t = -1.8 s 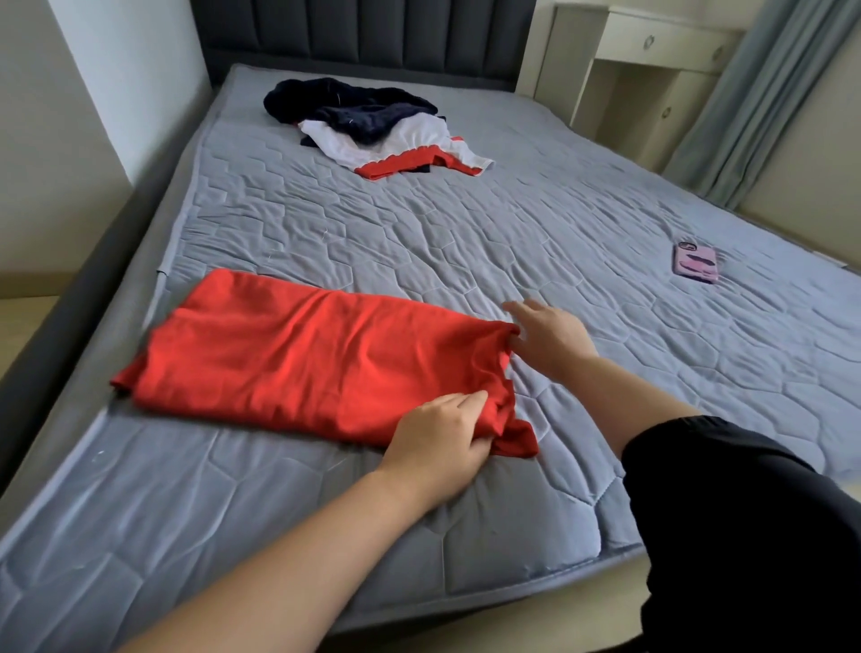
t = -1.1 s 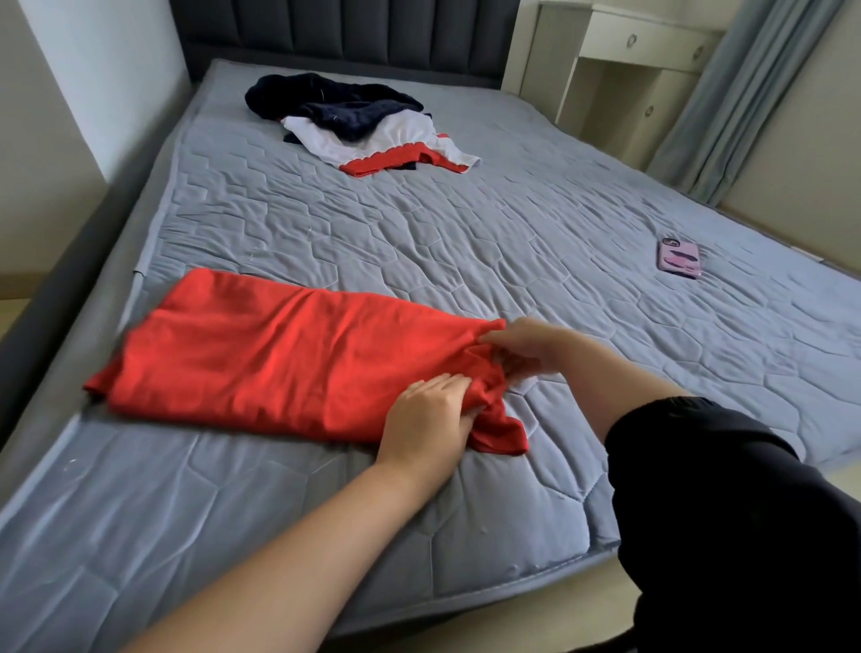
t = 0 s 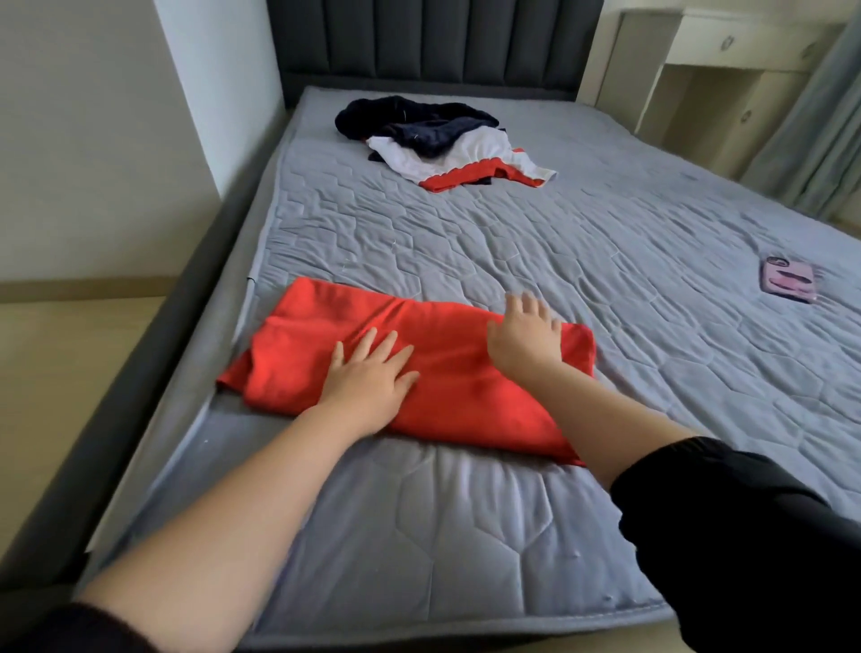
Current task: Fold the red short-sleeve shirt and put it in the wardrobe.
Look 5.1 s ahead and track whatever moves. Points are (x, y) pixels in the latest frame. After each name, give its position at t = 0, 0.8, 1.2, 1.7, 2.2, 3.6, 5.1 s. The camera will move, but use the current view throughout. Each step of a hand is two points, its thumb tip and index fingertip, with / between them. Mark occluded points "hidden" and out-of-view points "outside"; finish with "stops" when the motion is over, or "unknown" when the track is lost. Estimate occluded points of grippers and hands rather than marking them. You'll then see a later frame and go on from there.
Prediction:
red short-sleeve shirt: (424, 372) (413, 377) (411, 373) (406, 375) (420, 380) (511, 378) (416, 440)
left hand: (413, 369)/(409, 340) (306, 314)/(291, 284) (305, 282)/(290, 298) (288, 291)/(281, 315) (306, 354)/(308, 356) (469, 442)/(460, 368) (353, 388)/(362, 360)
right hand: (494, 320)/(507, 292) (413, 290)/(422, 296) (404, 279)/(412, 300) (411, 287)/(421, 279) (397, 347)/(421, 313) (553, 391)/(559, 381) (536, 376)/(541, 417)

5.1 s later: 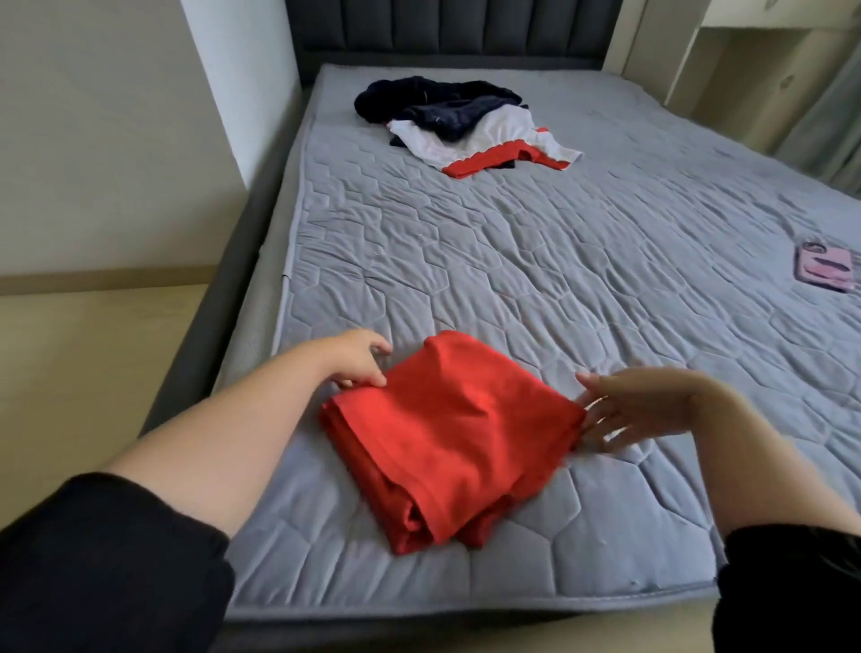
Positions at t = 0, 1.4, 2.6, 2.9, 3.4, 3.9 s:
red short-sleeve shirt: (451, 434) (435, 399) (446, 390) (443, 396) (436, 388) (431, 387)
left hand: (389, 384)/(395, 355) (384, 336)/(395, 365) (379, 360)/(386, 377) (374, 380)/(385, 407) (370, 367)/(376, 399) (353, 379)/(356, 376)
right hand: (568, 375)/(571, 414) (471, 367)/(473, 376) (531, 333)/(520, 327) (492, 340)/(489, 376) (428, 398)/(418, 347) (454, 344)/(450, 355)

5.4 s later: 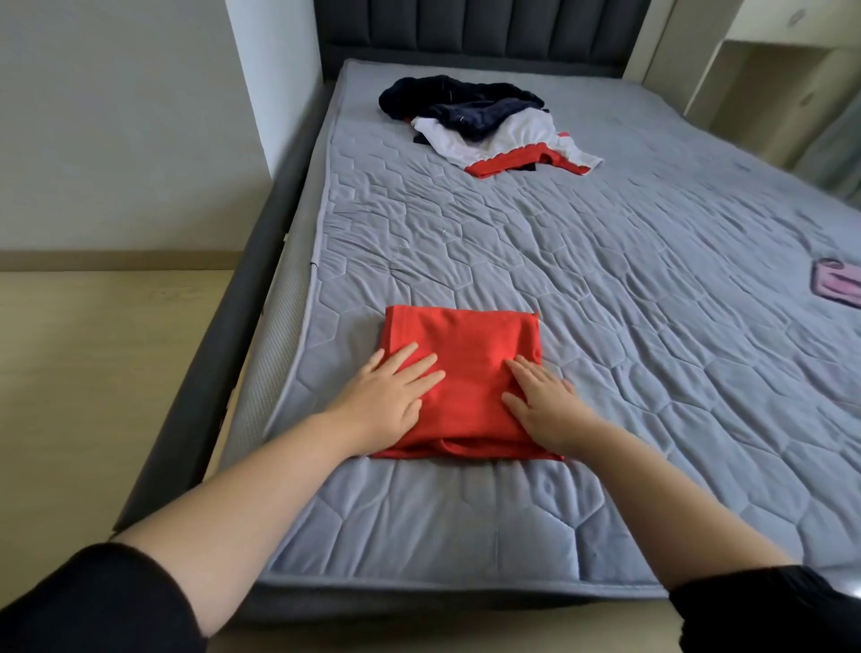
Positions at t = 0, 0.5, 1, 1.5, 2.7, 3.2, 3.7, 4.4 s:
red short-sleeve shirt: (464, 382) (467, 361) (430, 182) hidden hidden hidden hidden hidden
left hand: (417, 397)/(441, 368) (418, 329)/(423, 342) (369, 175)/(375, 166) unknown
right hand: (504, 395)/(506, 361) (507, 335)/(503, 344) (496, 195)/(484, 179) outside unknown

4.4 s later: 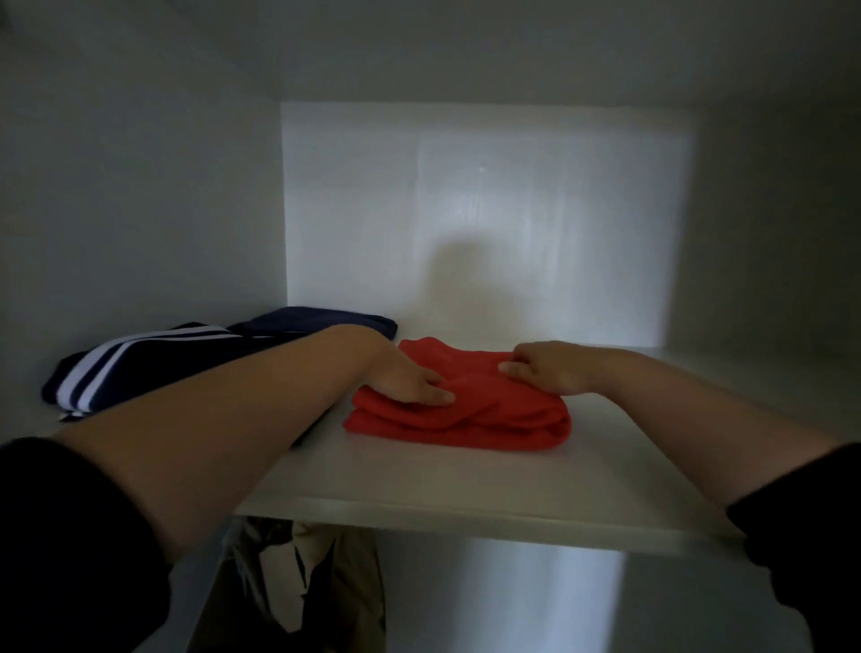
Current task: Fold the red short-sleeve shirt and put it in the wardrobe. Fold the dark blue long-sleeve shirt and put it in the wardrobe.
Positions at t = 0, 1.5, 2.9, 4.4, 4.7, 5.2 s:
red short-sleeve shirt: (464, 397) (450, 338) hidden hidden hidden hidden
left hand: (452, 397)/(438, 378) (453, 379)/(446, 345) unknown
right hand: (494, 361)/(508, 370) (513, 378)/(512, 337) unknown

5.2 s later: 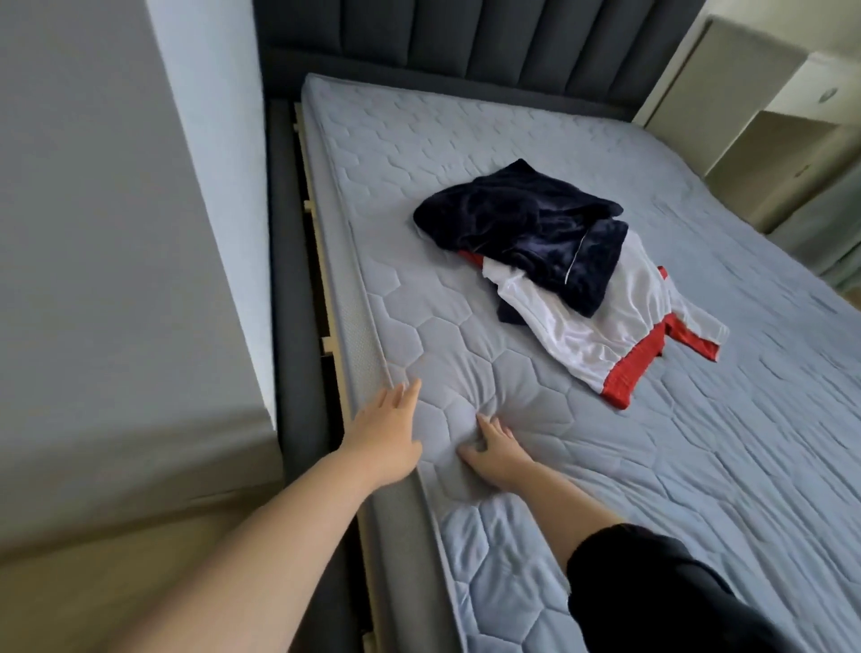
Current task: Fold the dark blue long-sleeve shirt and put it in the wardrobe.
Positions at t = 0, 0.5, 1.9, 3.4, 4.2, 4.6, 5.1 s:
dark blue long-sleeve shirt: (527, 229) (527, 229) (552, 302) (533, 429) (549, 457) (522, 489) (533, 487)
left hand: (416, 432)/(413, 371) (497, 464)/(464, 396) (466, 419)/(466, 343) (500, 375)/(419, 324) (336, 440)/(346, 374) (449, 453)/(451, 420) (576, 460)/(541, 397)
right hand: (456, 446)/(477, 412) (533, 420)/(520, 405) (551, 444)/(561, 443) (633, 342)/(604, 354) (725, 327)/(713, 316) (554, 461)/(541, 410) (626, 422)/(652, 427)

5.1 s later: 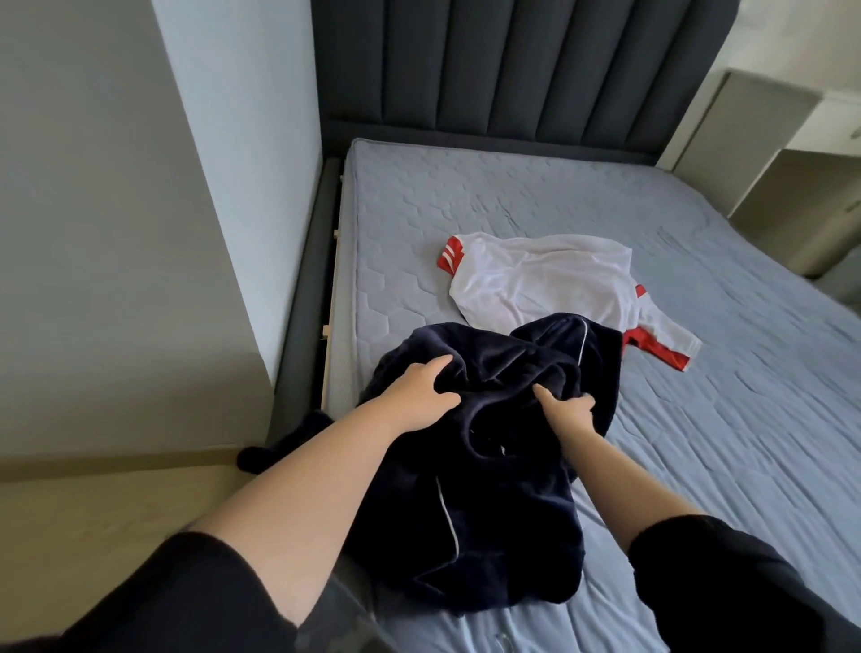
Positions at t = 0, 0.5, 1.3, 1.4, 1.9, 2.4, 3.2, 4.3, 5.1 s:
dark blue long-sleeve shirt: (484, 464) (462, 425) outside outside hidden outside outside outside outside
left hand: (459, 393)/(447, 351) (442, 312)/(418, 296) unknown
right hand: (532, 386)/(571, 402) (480, 331)/(476, 319) unknown

